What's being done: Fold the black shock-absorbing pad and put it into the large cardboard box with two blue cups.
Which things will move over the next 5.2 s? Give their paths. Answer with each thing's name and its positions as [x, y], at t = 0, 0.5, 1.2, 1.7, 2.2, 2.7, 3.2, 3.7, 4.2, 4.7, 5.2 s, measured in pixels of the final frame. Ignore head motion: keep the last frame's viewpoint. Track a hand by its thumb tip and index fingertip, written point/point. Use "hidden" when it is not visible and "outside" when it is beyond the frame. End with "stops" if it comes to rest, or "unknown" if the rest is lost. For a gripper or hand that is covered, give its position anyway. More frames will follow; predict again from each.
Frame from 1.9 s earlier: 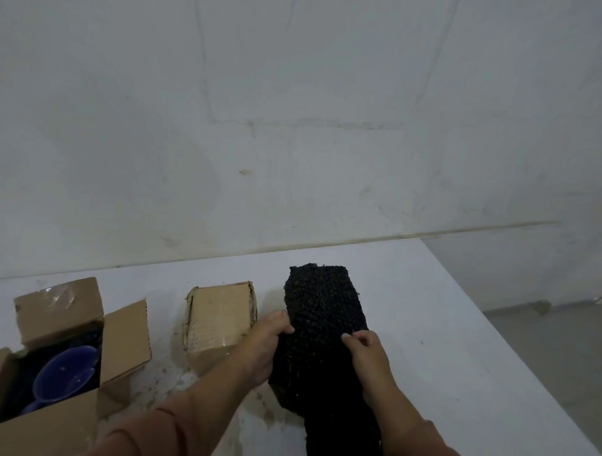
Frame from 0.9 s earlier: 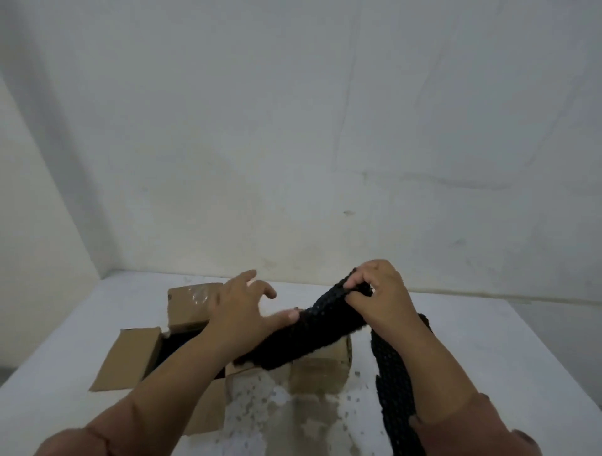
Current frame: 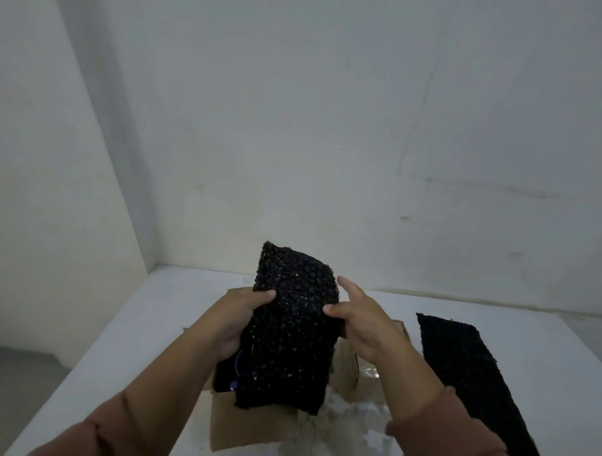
black bubble-wrap pad: [290, 329] [258, 272] [255, 353] [255, 357] [258, 357] stops
black bubble-wrap pad: [472, 381] [472, 381] [472, 381] [472, 381] [472, 381] [472, 381] [505, 423] [498, 420] [471, 321] [341, 299] [256, 321]
left hand: [275, 294]/[283, 303] [225, 283]/[221, 306] [233, 381]/[230, 361] [226, 369]/[236, 339] [227, 367]/[237, 349] [431, 401]/[437, 393] [492, 424]/[480, 425] [483, 369]/[479, 353] [407, 277]/[421, 268] [318, 299]/[317, 284] [236, 318]/[242, 310]
right hand: [321, 312]/[333, 278] [287, 286]/[283, 279] [275, 350]/[274, 321] [282, 362]/[279, 334] [284, 349]/[275, 330] [459, 396]/[451, 383] outside/[472, 430] [512, 386]/[518, 389] [494, 290]/[496, 286] [369, 242]/[381, 232] [292, 320]/[283, 312]

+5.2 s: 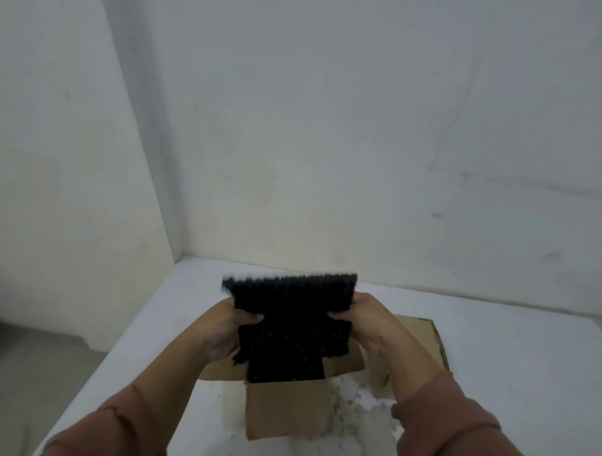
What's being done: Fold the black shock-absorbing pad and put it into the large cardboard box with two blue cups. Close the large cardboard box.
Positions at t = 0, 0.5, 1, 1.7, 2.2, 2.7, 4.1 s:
black bubble-wrap pad: [293, 315] [286, 348] [289, 345] [285, 350] [284, 351] [290, 351] [285, 350]
large cardboard box: [287, 387] [287, 387] [287, 387] [287, 387] [287, 387] [287, 387] [285, 366]
left hand: [272, 311]/[276, 304] [253, 343]/[264, 317] [253, 374]/[253, 351] [262, 354]/[267, 343] [266, 354]/[274, 339] [286, 369]/[280, 327] [213, 344]/[210, 325]
right hand: [325, 315]/[317, 307] [317, 320]/[305, 319] [313, 324]/[305, 300] [308, 346]/[297, 334] [306, 358]/[292, 335] [309, 354]/[302, 327] [341, 339]/[336, 314]

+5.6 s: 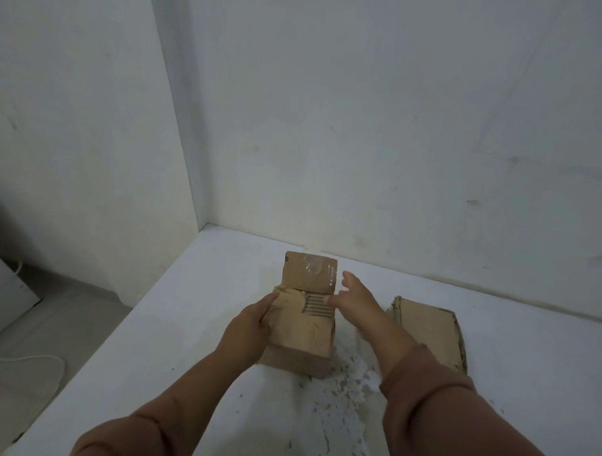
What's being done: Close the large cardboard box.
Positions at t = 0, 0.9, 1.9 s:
left hand: [266, 316]/[277, 292] [300, 315]/[274, 296] [300, 315]/[279, 293]
right hand: [322, 298]/[343, 270] [302, 314]/[312, 309] [314, 316]/[321, 301]

